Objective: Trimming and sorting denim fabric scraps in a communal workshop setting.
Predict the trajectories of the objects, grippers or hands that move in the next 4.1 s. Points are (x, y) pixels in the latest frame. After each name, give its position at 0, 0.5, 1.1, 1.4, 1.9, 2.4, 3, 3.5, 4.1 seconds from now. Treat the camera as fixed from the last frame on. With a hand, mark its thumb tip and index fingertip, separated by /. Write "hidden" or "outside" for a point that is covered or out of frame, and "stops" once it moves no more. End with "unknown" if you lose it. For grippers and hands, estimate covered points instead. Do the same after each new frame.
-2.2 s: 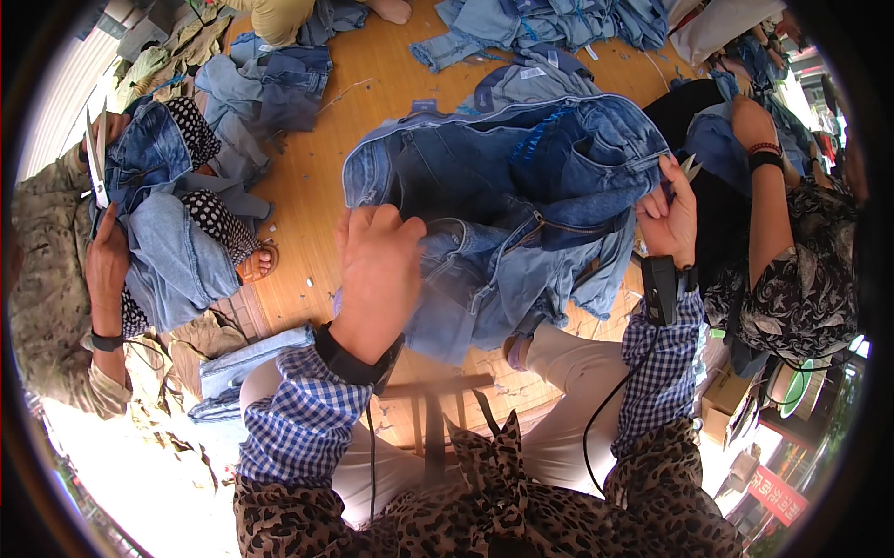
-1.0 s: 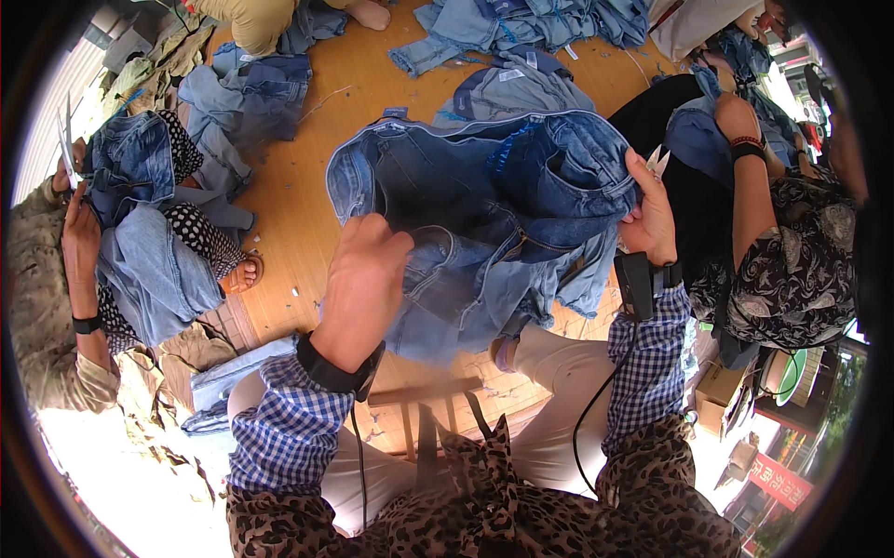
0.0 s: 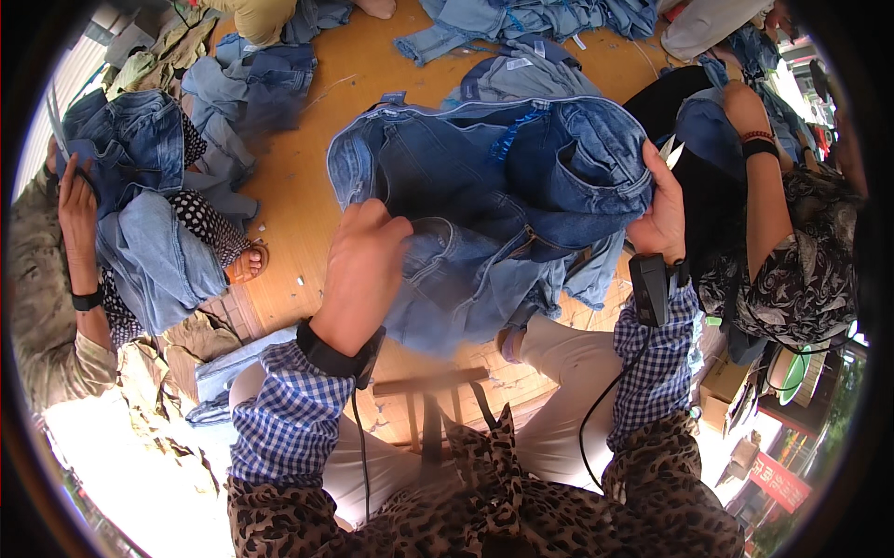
blue jeans with dark blue waistband: (485, 209) (485, 213) (520, 214) (500, 215) (459, 241) (444, 267) (445, 283) (435, 254) (456, 297)
small purple thread snips: (668, 156) (660, 158) (719, 158) (694, 167) (656, 144) (645, 143) (628, 168) (597, 142) (521, 211)
left hand: (393, 245)/(404, 233) (394, 243)/(405, 230) (376, 299)/(388, 293) (349, 219)/(372, 217) (213, 200)/(222, 172) (240, 201)/(250, 179) (258, 216)/(268, 208) (259, 202)/(270, 173) (398, 246)/(422, 241)
right hand: (642, 144)/(634, 140) (638, 148)/(626, 142) (707, 158)/(674, 125) (675, 156)/(651, 139) (642, 146)/(650, 148) (613, 144)/(607, 137) (603, 153)/(617, 153) (576, 153)/(587, 148) (488, 233)/(478, 223)

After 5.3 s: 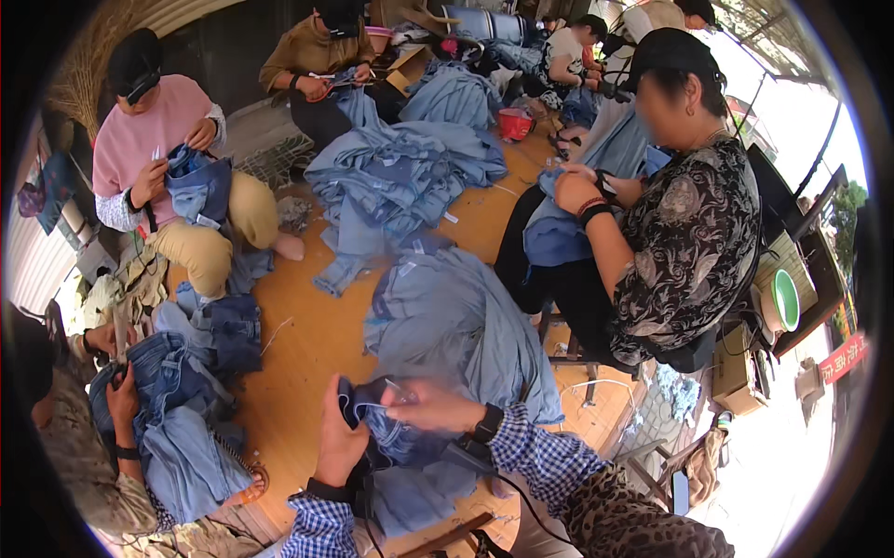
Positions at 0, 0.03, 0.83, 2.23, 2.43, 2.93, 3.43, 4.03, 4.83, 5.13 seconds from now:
blue jeans with dark blue waistband: (408, 453) (412, 445) (411, 427) (444, 486) (434, 496) (444, 508) (308, 393) (350, 518) (406, 509) (375, 537)
small purple thread snips: (402, 393) (407, 388) (424, 374) (432, 482) (444, 483) (533, 394) (528, 371) (527, 389) (477, 484) (482, 500)
left hand: (372, 404)/(352, 365) (368, 403)/(344, 365) (356, 399)/(347, 382) (429, 504)/(400, 462) (420, 519)/(415, 482) outside/(222, 487) unknown
right hand: (402, 404)/(400, 401) (395, 408)/(394, 405) (426, 378)/(436, 368) (421, 489)/(407, 500) (431, 498)/(422, 493) (520, 400)/(511, 402) (516, 377)/(513, 386) (507, 404)/(504, 378) (469, 501)/(463, 466) (441, 555)/(444, 500)

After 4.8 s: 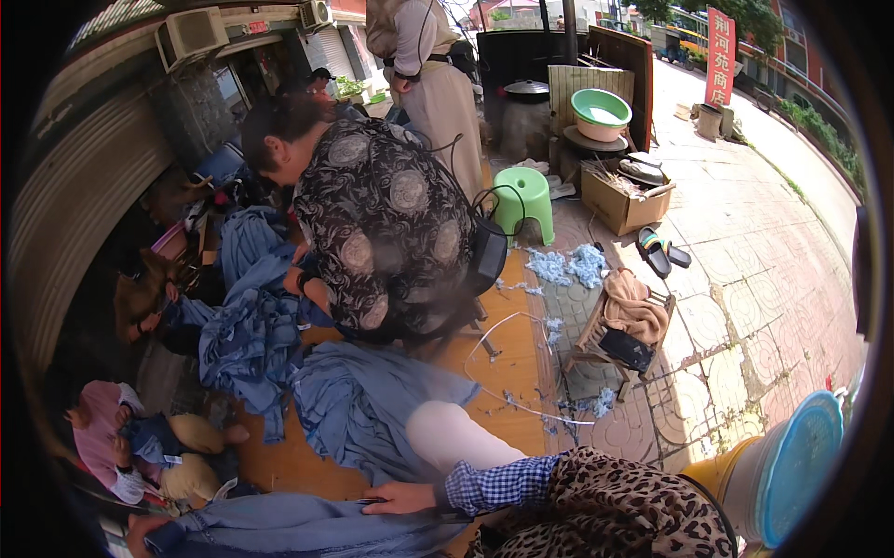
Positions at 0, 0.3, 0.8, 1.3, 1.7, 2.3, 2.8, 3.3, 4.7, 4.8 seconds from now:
blue jeans with dark blue waistband: (286, 526) (282, 546) (289, 550) (403, 532) (356, 519) (357, 526) (244, 479) (299, 514) (312, 519) (305, 514)
small purple thread snips: (373, 501) (376, 508) (381, 522) (378, 484) (374, 479) (348, 463) (261, 433) (335, 468) (335, 498) (333, 496)
left hand: (175, 542)/(167, 522) (165, 541)/(162, 524) (193, 543)/(167, 522) (421, 552)/(391, 532) (358, 549)/(371, 541) (354, 541)/(325, 530) (246, 499)/(232, 495) (371, 549)/(361, 542) (362, 519)/(350, 517) (358, 503)/(350, 502)
right hand: (369, 513)/(360, 496) (387, 557)/(366, 522) (374, 539)/(393, 538) (371, 494)/(386, 494) (366, 483)/(376, 489) (341, 467)/(354, 469) (253, 442)/(264, 444) (327, 478)/(338, 484) (324, 501)/(339, 504) (319, 498)/(335, 504)

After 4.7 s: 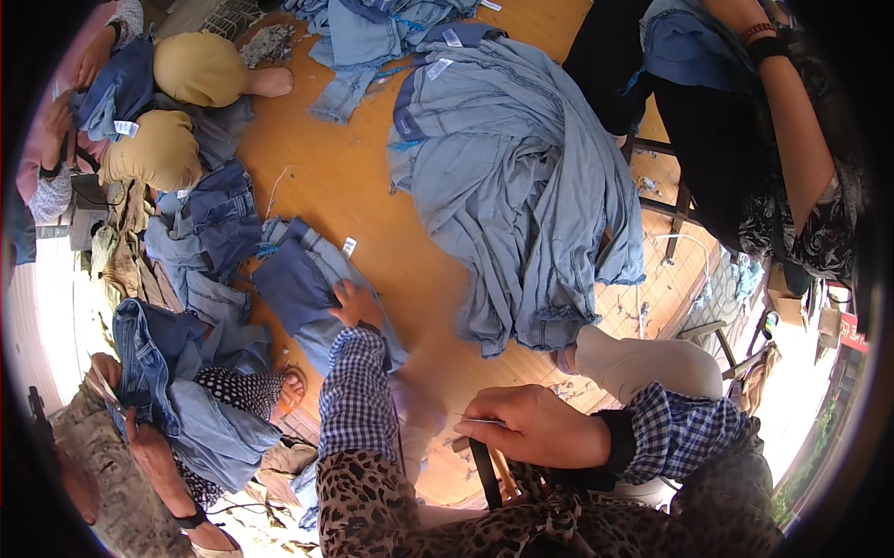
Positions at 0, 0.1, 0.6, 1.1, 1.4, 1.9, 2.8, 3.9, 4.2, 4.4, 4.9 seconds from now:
blue jeans with dark blue waistband: (316, 293) (316, 291) (319, 312) stops
inside-out jeans with frayed hems: (514, 195) (514, 195) (514, 195) (551, 206) (509, 256) (429, 327) (462, 352) (448, 386) (451, 374) (456, 374) (466, 341)
small purple thread snips: (482, 421) (488, 425) (488, 443) (503, 423) (620, 266) (506, 366) (561, 316) (486, 454) (476, 449) (473, 437) (494, 380)
left hand: (379, 306)/(362, 290) (393, 287)/(381, 277) (536, 287)/(520, 261) (544, 292)/(538, 296) (467, 300)/(483, 296) (359, 398)/(376, 371) (383, 408)/(384, 394) (365, 386)/(389, 367) (370, 382)/(382, 361) (373, 382)/(393, 363) (431, 399)/(428, 388)
right hand: (464, 430)/(469, 421) (465, 431)/(469, 424) (479, 454)/(473, 456) (506, 428)/(497, 434) (606, 272)/(581, 304) (481, 393)/(491, 393) (535, 330)/(533, 331) (474, 478)/(469, 450) (468, 483)/(455, 443) (473, 465)/(462, 430) (480, 409)/(480, 383)

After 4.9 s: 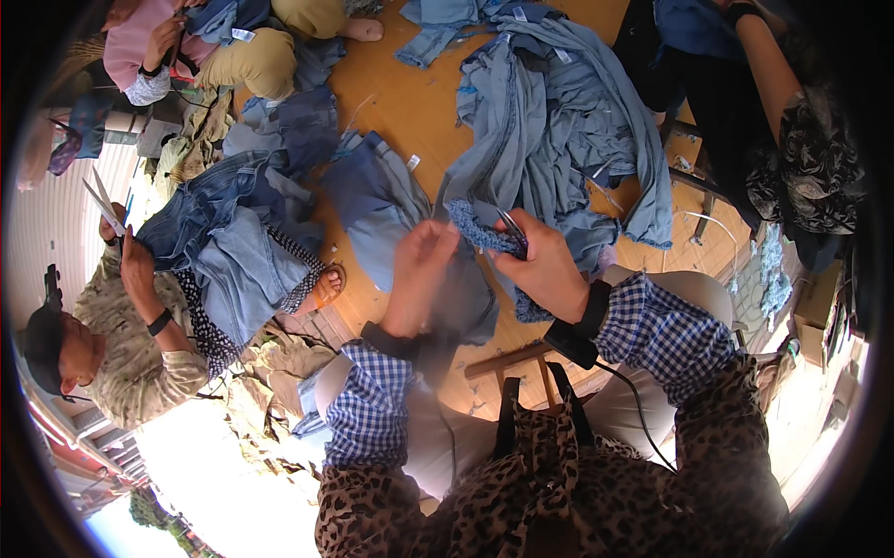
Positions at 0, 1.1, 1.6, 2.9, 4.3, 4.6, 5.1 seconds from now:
inside-out jeans with frayed hems: (492, 167) (490, 174) (479, 172) (484, 180) (486, 179) (490, 173) (491, 189)
small purple thread snips: (511, 227) (524, 206) (521, 206) (538, 190) (553, 167) (543, 166) (554, 157)
left hand: (458, 230)/(457, 229) (478, 246)/(483, 245) (460, 227)/(465, 242) (468, 255)/(461, 244) (411, 218)/(426, 218) (456, 243)/(455, 233) (454, 237)/(462, 229)
right hand: (496, 252)/(500, 229) (499, 221)/(501, 222) (493, 237)/(499, 221) (508, 206)/(516, 199) (523, 185)/(534, 188) (523, 169)/(530, 202) (532, 159)/(529, 193)

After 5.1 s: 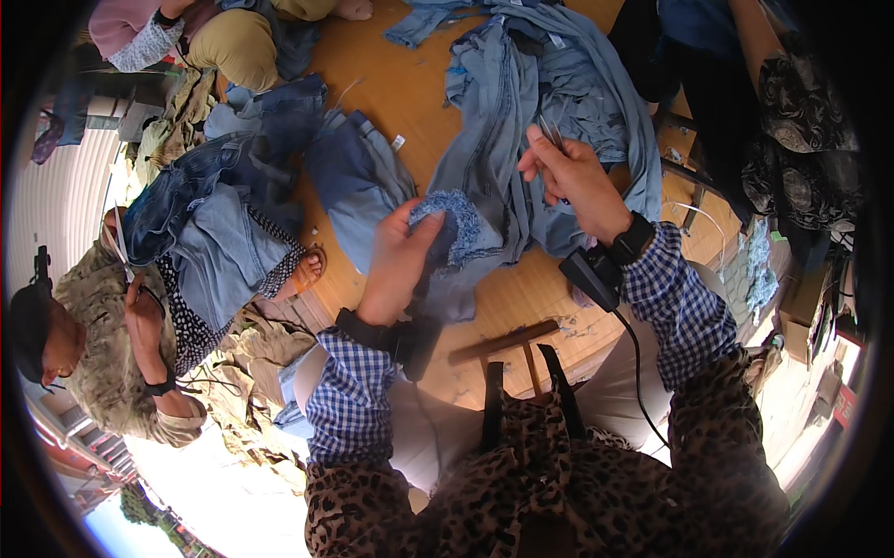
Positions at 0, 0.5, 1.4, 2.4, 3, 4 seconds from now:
inside-out jeans with frayed hems: (485, 167) (479, 190) (480, 188) (477, 162) (482, 200) (488, 244)
small purple thread snips: (552, 137) (533, 220) (519, 185) (484, 307) (496, 212) (507, 300)
left hand: (445, 216)/(453, 208) (423, 329)/(427, 324) (429, 353)/(444, 353) (472, 206)/(466, 206) (521, 287)/(528, 278) (459, 236)/(451, 232)
right hand: (529, 138)/(525, 173) (508, 209)/(522, 222) (497, 191)/(510, 211) (473, 322)/(485, 309) (491, 238)/(511, 221) (522, 321)/(511, 316)

